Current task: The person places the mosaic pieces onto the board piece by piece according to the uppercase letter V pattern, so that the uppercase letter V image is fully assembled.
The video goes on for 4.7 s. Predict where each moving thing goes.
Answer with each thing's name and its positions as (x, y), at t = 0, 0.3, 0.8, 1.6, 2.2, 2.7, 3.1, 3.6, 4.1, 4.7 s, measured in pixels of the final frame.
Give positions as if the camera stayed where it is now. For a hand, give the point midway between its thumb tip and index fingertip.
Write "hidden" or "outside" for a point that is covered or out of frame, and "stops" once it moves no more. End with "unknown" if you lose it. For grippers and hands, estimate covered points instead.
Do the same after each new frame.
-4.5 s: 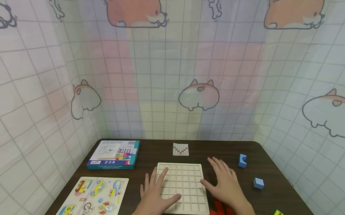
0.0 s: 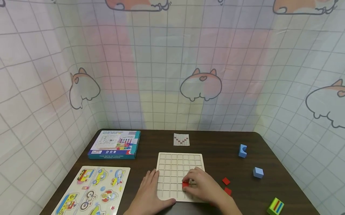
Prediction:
right hand: (183, 183) (179, 185) (178, 184) (179, 183) (191, 177) (202, 176) (210, 176) (218, 177) stops

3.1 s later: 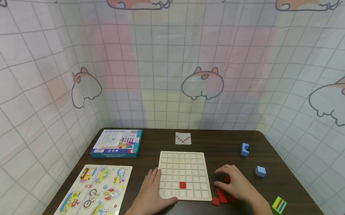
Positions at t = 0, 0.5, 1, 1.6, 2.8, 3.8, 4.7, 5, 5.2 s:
red square mosaic tile: (227, 180) (227, 180) (228, 179) (228, 179) (212, 176) (192, 177) (178, 177) stops
right hand: (212, 175) (220, 176) (222, 177) (222, 176) (207, 174) (189, 174) (175, 175) stops

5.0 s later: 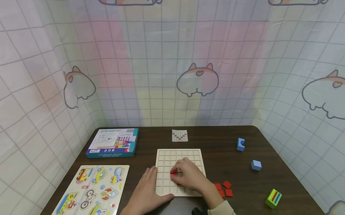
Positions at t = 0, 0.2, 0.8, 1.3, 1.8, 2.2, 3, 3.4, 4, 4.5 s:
right hand: (171, 173) (171, 173) (172, 172) (177, 174) (185, 177) (192, 180) (207, 188) (208, 191) (208, 191) (209, 187)

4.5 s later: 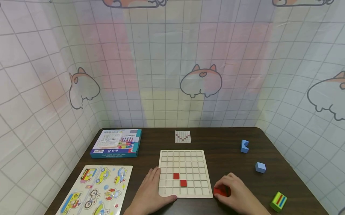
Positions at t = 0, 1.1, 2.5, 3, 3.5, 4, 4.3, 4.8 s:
red square mosaic tile: (217, 191) (199, 178) (174, 170) (170, 170) stops
right hand: (212, 188) (195, 177) (172, 168) (169, 168) (168, 167) (169, 167) (171, 167) (179, 170)

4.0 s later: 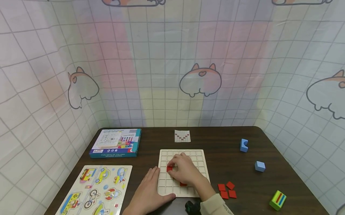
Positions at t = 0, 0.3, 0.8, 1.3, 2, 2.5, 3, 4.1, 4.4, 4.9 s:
red square mosaic tile: (222, 187) (222, 187) (222, 187) (222, 187) (222, 187) (222, 187) (222, 187) (218, 184) (214, 181) (202, 177)
right hand: (168, 167) (171, 166) (179, 170) (190, 174) (203, 180) (212, 181) (215, 184) (212, 181) (208, 178) (198, 175)

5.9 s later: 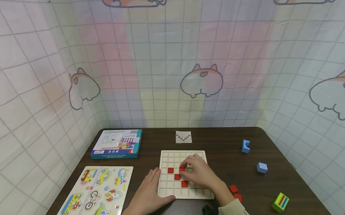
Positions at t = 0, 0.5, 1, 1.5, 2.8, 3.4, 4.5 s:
red square mosaic tile: (182, 170) (173, 166) (167, 164) stops
right hand: (180, 168) (171, 164) (165, 162) (163, 162) (184, 175) (195, 180) (219, 192)

